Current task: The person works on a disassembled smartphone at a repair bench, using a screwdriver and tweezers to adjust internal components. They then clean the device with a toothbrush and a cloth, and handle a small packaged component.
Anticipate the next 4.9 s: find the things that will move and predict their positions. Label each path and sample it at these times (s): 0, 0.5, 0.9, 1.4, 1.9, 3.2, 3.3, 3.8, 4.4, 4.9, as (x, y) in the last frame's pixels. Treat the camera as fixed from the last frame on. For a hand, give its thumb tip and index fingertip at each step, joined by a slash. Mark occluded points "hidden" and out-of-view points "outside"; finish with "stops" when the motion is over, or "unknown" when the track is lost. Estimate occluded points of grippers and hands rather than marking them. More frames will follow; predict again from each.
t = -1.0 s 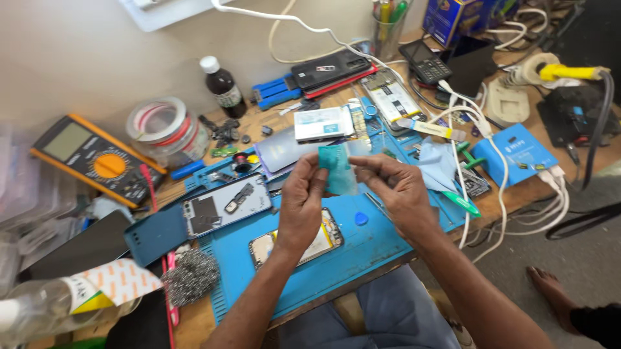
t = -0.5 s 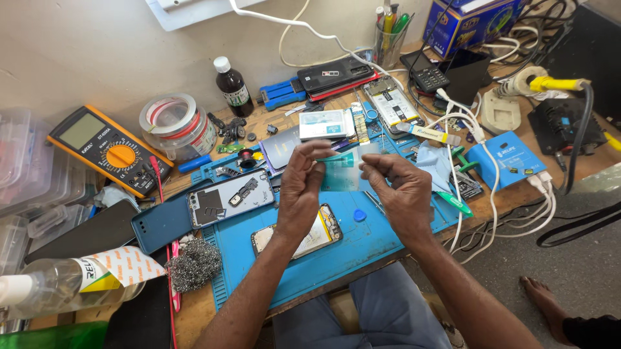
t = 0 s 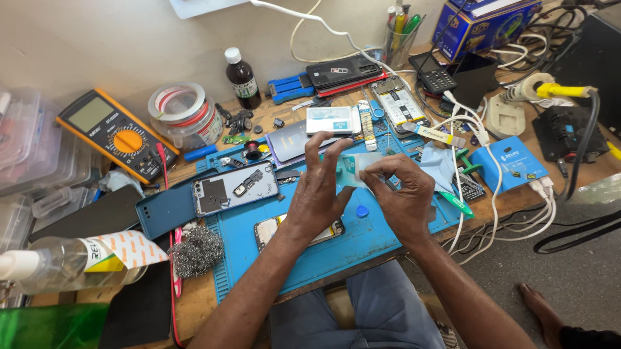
teal and clear plastic pouch: (353, 170) (343, 171) (344, 162) (330, 162) (242, 158) (251, 157) stops
small green circuit board: hidden hidden hidden (359, 182) (353, 181) (349, 163) (348, 164) (347, 166) (351, 171) (356, 170)
left hand: (353, 190)/(350, 139) (347, 197)/(346, 139) (354, 191)/(335, 124) (308, 165)/(307, 120) (306, 150)/(307, 147) (341, 169)/(346, 154) (344, 173)/(348, 155) (348, 178)/(349, 160) (351, 182)/(353, 164) (349, 182)/(352, 166)
right hand: (363, 174)/(368, 165) (358, 174)/(359, 160) (367, 165)/(350, 158) (366, 178)/(356, 159) (361, 180)/(364, 157) (360, 170)/(361, 160) (360, 170)/(361, 160) (357, 174)/(356, 166) (363, 171)/(365, 166) (373, 163)/(374, 162)

